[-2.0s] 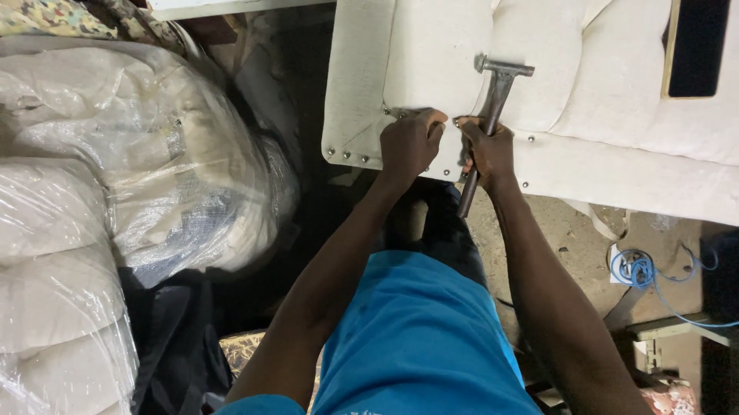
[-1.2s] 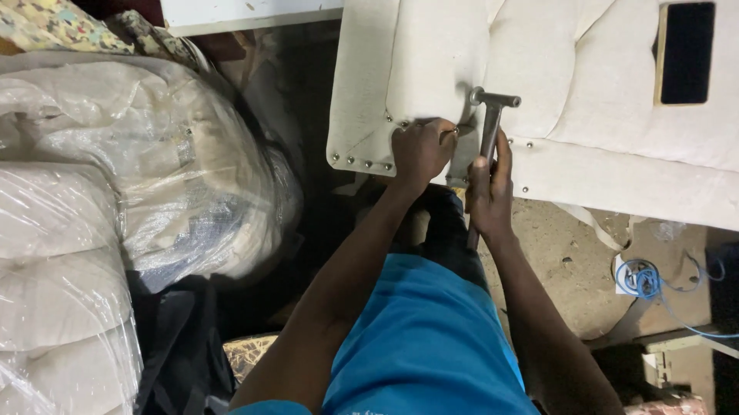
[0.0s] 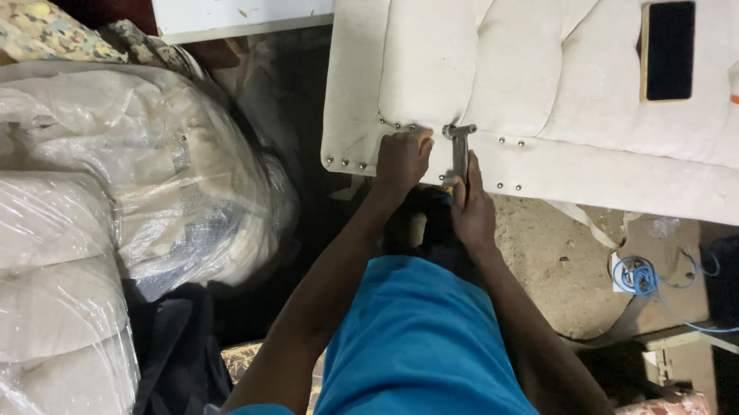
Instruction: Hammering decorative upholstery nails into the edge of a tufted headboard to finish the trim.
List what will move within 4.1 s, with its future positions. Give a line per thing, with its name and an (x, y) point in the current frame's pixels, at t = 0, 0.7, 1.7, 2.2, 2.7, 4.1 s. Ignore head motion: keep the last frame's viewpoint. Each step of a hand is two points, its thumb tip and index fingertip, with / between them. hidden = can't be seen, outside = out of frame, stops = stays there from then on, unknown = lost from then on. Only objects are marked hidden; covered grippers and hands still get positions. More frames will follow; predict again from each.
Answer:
metal hammer: (460, 159) (510, 166) (629, 186) stops
clear plastic bag of upholstery nails: hidden outside outside outside outside (486, 205)
left hand: (435, 142)/(430, 138) (438, 145)/(441, 128) (480, 171)/(478, 128) (507, 203)/(539, 167) (517, 250)/(509, 208) (513, 162)/(480, 166)
right hand: (455, 180)/(474, 152) (504, 188)/(517, 171) outside outside (712, 70)/outside (521, 172)/(505, 162)

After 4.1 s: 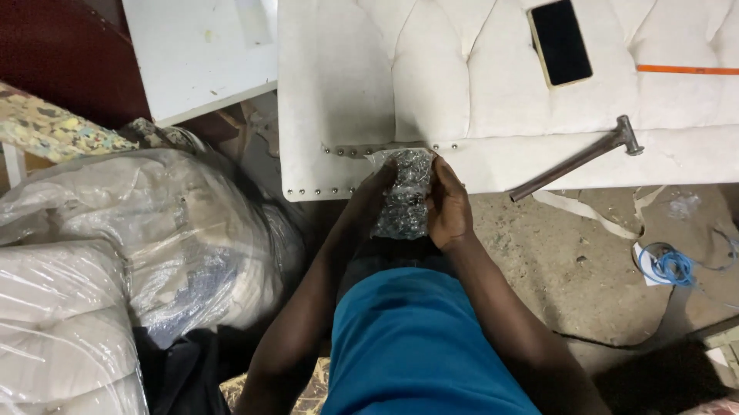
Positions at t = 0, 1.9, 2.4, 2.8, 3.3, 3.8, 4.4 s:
clear plastic bag of upholstery nails: (404, 194) (446, 211) (424, 216) (409, 219) (395, 220) (413, 219) (419, 211)
left hand: (399, 147)/(399, 162) (427, 205)/(438, 226) unknown

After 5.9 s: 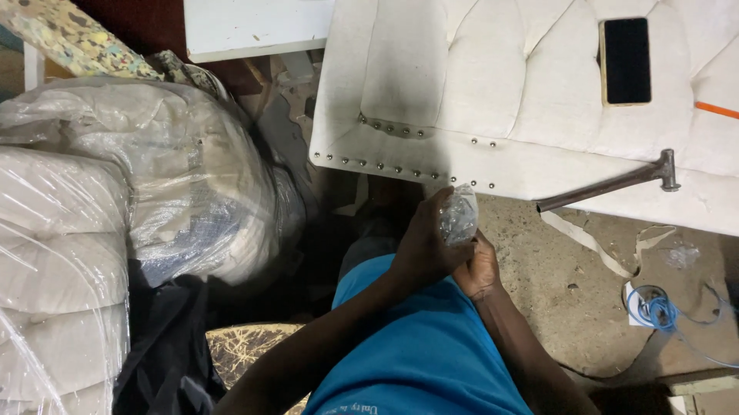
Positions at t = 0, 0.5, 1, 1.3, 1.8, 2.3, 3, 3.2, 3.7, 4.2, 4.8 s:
clear plastic bag of upholstery nails: (457, 216) (447, 211) (444, 212) (465, 230) (434, 191) (466, 53) (463, 46) stops
handful of silver upholstery nails: hidden (468, 225) (463, 224) (469, 219) (478, 212) (495, 223) (471, 183) (457, 154) hidden hidden (578, 108)
silver dome-headed nail: hidden hidden hidden hidden hidden hidden (464, 161) (448, 130) (436, 129) (437, 132) (427, 138)
left hand: (472, 243)/(455, 188) (457, 225)/(445, 187) (462, 236)/(444, 187) (471, 261)/(472, 209) (455, 185)/(441, 149) (480, 34)/(461, 26) (428, 145)/(425, 140) (426, 148)/(424, 140) (422, 143)/(423, 134) (434, 140)/(433, 134) (417, 139)/(420, 140)
right hand: (455, 224)/(446, 224) (474, 206)/(454, 205) (470, 200)/(454, 203) (466, 199)/(450, 197) (491, 193)/(478, 192) (502, 209)/(491, 200) (470, 163)/(464, 161) (451, 127)/(447, 133) (439, 125)/(439, 133) (438, 131)/(440, 139) (593, 94)/(583, 91)

